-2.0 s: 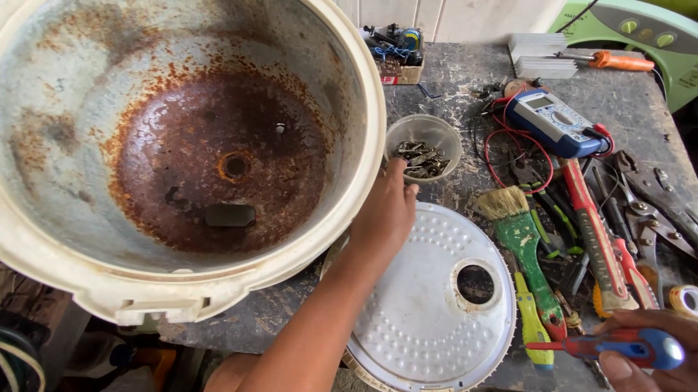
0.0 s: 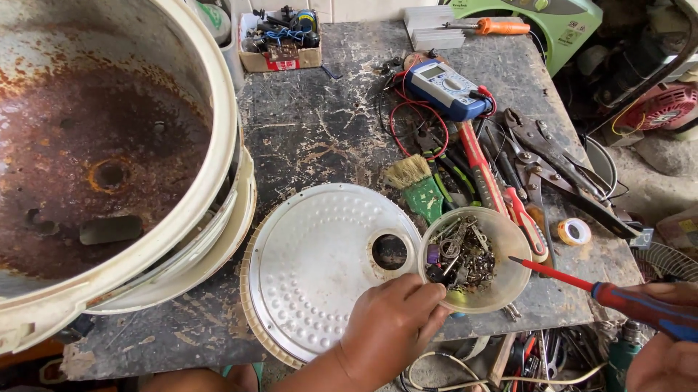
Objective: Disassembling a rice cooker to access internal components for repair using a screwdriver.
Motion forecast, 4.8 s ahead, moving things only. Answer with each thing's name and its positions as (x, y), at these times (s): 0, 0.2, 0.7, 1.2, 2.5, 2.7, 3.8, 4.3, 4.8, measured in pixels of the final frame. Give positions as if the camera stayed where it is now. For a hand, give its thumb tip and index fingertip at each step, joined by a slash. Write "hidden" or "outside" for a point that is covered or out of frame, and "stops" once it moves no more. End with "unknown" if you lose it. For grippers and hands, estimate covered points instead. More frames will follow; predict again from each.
red and blue screwdriver: (627, 303) (621, 307) (600, 310) (617, 322) (608, 317) (605, 323) (568, 293) (587, 300) (596, 300)
clear plastic cup of screws: (474, 259) (477, 263) (477, 264) (467, 245) (476, 254) (476, 255) (479, 260) (475, 258) (435, 191)
left hand: (441, 306)/(440, 298) (442, 307)/(442, 301) (443, 307)/(441, 301) (437, 292)/(432, 286) (440, 299)/(438, 284) (442, 300)/(437, 285) (443, 297)/(435, 293) (442, 296)/(435, 290) (413, 242)/(404, 233)
right hand: outside/(661, 289) (637, 338)/(670, 289) (599, 321)/(643, 294) (696, 327)/(634, 303) (669, 314)/(602, 293) (616, 343)/(657, 306) (558, 306)/(601, 274) (592, 313)/(631, 286) unknown

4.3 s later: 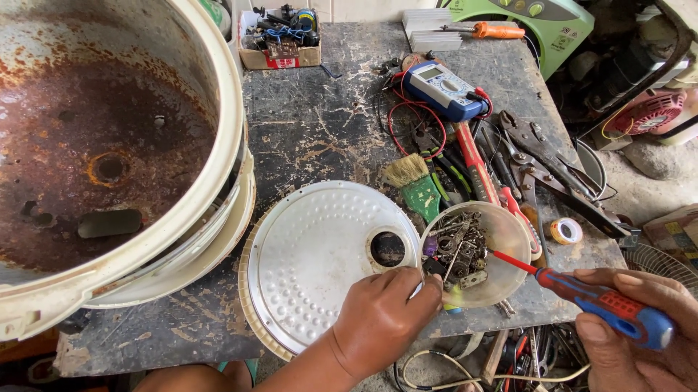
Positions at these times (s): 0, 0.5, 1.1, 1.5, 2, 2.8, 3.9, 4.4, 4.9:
red and blue screwdriver: (583, 294) (591, 294) (599, 295) (613, 326) (611, 385) outside outside outside outside
clear plastic cup of screws: (474, 254) (436, 189) (330, 126) (328, 132) stops
left hand: (442, 291)/(435, 286) (414, 238)/(405, 229) (335, 157)/(324, 164) (343, 182)/(320, 134) (282, 279)/(262, 241) (289, 361)/(288, 314) (373, 345)/(369, 335) (366, 342)/(367, 338) (362, 344)/(367, 339)

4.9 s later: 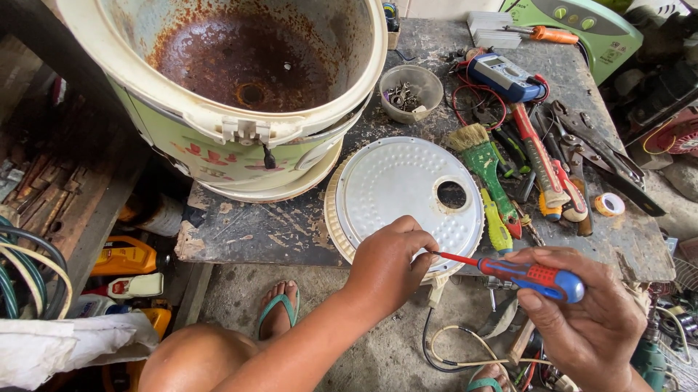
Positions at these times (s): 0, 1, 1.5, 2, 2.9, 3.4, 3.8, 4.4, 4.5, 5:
red and blue screwdriver: (515, 273) (553, 272) (555, 262) (463, 194) (412, 139) (426, 134) (443, 128) (443, 126) (444, 126) (451, 127)
round dimpled rice cooker lid: (406, 207) (412, 207) (415, 218) (417, 218) (429, 233) (426, 226) (425, 220) stops
left hand: (431, 257)/(436, 253) (357, 208)/(344, 168) (340, 224)/(336, 175) (344, 219)/(332, 173) (354, 232)/(345, 209) (356, 227)/(345, 199) (363, 234)/(350, 211) (361, 240)/(351, 190) (364, 241)/(350, 184) (381, 214)/(350, 167)
right hand: (524, 294)/(540, 255) (578, 289)/(591, 255) (583, 270)/(589, 244) (476, 200)/(485, 171) (419, 130)/(421, 120) (430, 126)/(430, 121) (458, 116)/(452, 113) (459, 114)/(454, 112) (459, 114)/(455, 112) (474, 113)/(468, 111)

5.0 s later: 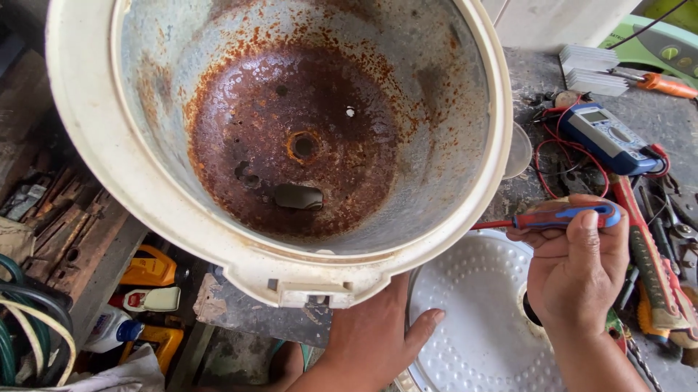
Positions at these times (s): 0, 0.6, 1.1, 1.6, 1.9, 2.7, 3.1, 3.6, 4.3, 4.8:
red and blue screwdriver: (548, 219) (555, 272) (531, 276) (522, 294) (524, 293) outside outside outside outside outside
round dimpled rice cooker lid: (491, 314) (498, 371) (481, 378) (490, 389) outside outside outside outside outside outside
left hand: (440, 313)/(408, 245) (420, 363)/(393, 339) (401, 391)/(377, 372) outside/(390, 372) (407, 391)/outside outside outside/(400, 379) outside/(394, 378) outside/(432, 385) outside
right hand: (589, 214)/(574, 201) (599, 273)/(583, 263) (573, 272)/(558, 260) (560, 280)/(536, 263) (565, 284)/(540, 263) outside/(638, 376) outside outside outside outside

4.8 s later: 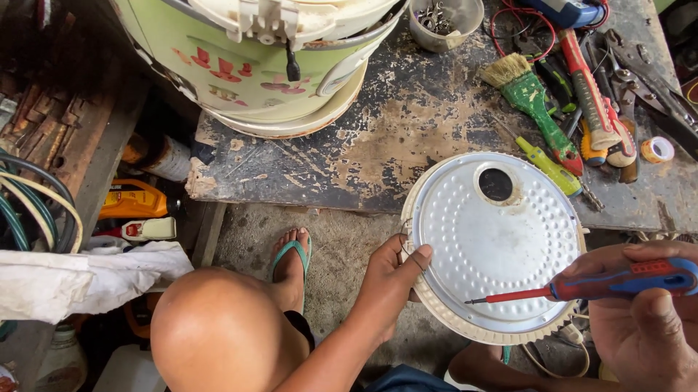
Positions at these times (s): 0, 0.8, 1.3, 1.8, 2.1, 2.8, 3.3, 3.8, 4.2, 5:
red and blue screwdriver: (589, 285) (588, 270) (583, 266) (572, 265) (580, 265) (585, 264) (592, 264) (593, 263) (635, 258) outside
round dimpled rice cooker lid: (494, 245) (509, 262) (509, 261) (507, 260) (510, 257) (506, 257) (506, 259) (505, 261) (487, 239) (431, 199)
left hand: (428, 250)/(428, 244) (442, 263)/(441, 253) (449, 272)/(447, 253) (441, 266)/(438, 249) (455, 270)/(454, 247) (456, 273)/(452, 255) (454, 269)/(452, 245) (452, 266)/(449, 243) (426, 244)/(423, 225) (363, 221)/(353, 209)
right hand: (651, 288)/(631, 251) (648, 272)/(628, 237) (643, 267)/(625, 234) (621, 272)/(619, 232) (644, 278)/(635, 236) (657, 272)/(637, 231) (669, 275)/(646, 232) (671, 275)/(646, 229) outside/(660, 247) outside

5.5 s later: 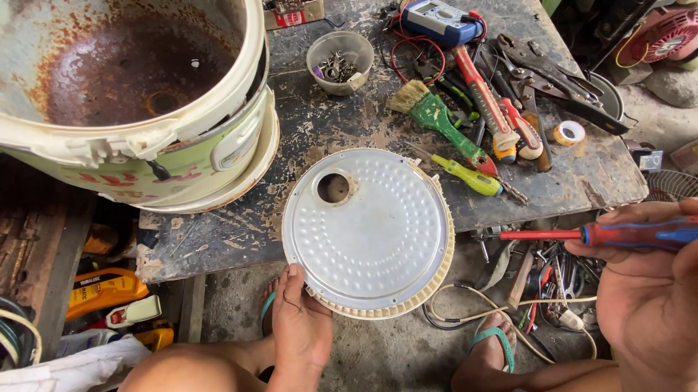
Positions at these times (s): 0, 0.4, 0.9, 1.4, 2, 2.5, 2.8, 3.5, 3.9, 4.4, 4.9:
red and blue screwdriver: (613, 234) (590, 226) (553, 208) (539, 205) (544, 208) (596, 180) (621, 186) (471, 132) (405, 112) (427, 142) (425, 143)
round dimpled rice cooker lid: (368, 232) (364, 223) (387, 213) (388, 213) (394, 215) (389, 205) (386, 202) (361, 208) (331, 189) (347, 202) (347, 202)
left hand: (297, 270)/(297, 255) (303, 274)/(302, 259) (372, 292)/(367, 273) (335, 259)/(337, 266) (351, 266)/(350, 264) (337, 229)/(334, 220) (331, 235)/(333, 231) (303, 246)/(308, 238) (271, 233)/(269, 226) (277, 236)/(272, 225) (278, 235)/(273, 224)
right hand: (697, 248)/(678, 199) (670, 236)/(653, 192) (621, 211)/(610, 174) (596, 210)/(575, 177) (605, 210)/(596, 173) (670, 193)/(635, 159) outside/(685, 159) (475, 136)/(502, 126) (418, 125)/(427, 86) (427, 150)/(445, 143) (423, 153)/(442, 141)

